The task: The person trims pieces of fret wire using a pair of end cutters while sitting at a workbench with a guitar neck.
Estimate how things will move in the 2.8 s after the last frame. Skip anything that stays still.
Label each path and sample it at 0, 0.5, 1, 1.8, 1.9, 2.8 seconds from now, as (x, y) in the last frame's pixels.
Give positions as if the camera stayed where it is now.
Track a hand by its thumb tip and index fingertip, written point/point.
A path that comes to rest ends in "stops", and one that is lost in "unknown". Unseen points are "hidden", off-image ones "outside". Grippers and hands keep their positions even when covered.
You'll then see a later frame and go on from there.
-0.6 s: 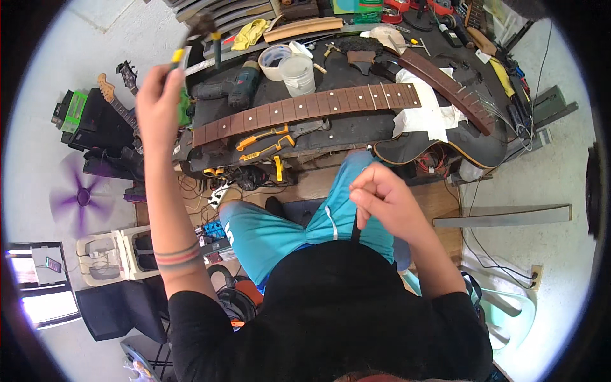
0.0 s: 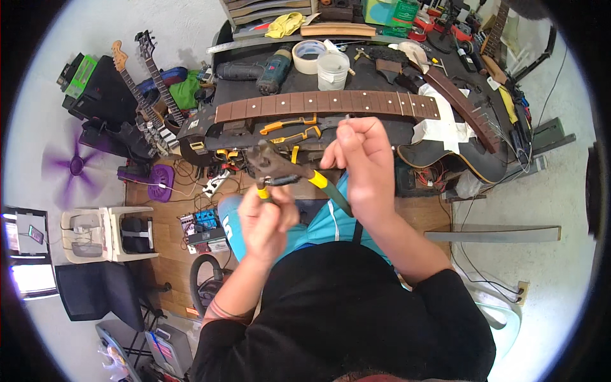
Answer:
end cutters with green and yellow handles: (282, 175) (290, 177) (295, 177) (296, 176) (296, 177) (279, 178)
short piece of fret wire: (347, 119) (335, 124) (319, 141) (319, 143) (320, 144) (324, 143)
left hand: (266, 207)/(283, 192) (314, 226)/(318, 165) (284, 212)/(282, 156) (287, 211)/(286, 166) (289, 208)/(285, 167) (285, 199)/(272, 166)
right hand: (345, 129)/(344, 130) (337, 133)/(334, 130) (323, 150)/(323, 142) (322, 151)/(322, 143) (323, 151)/(322, 144) (326, 150)/(327, 142)

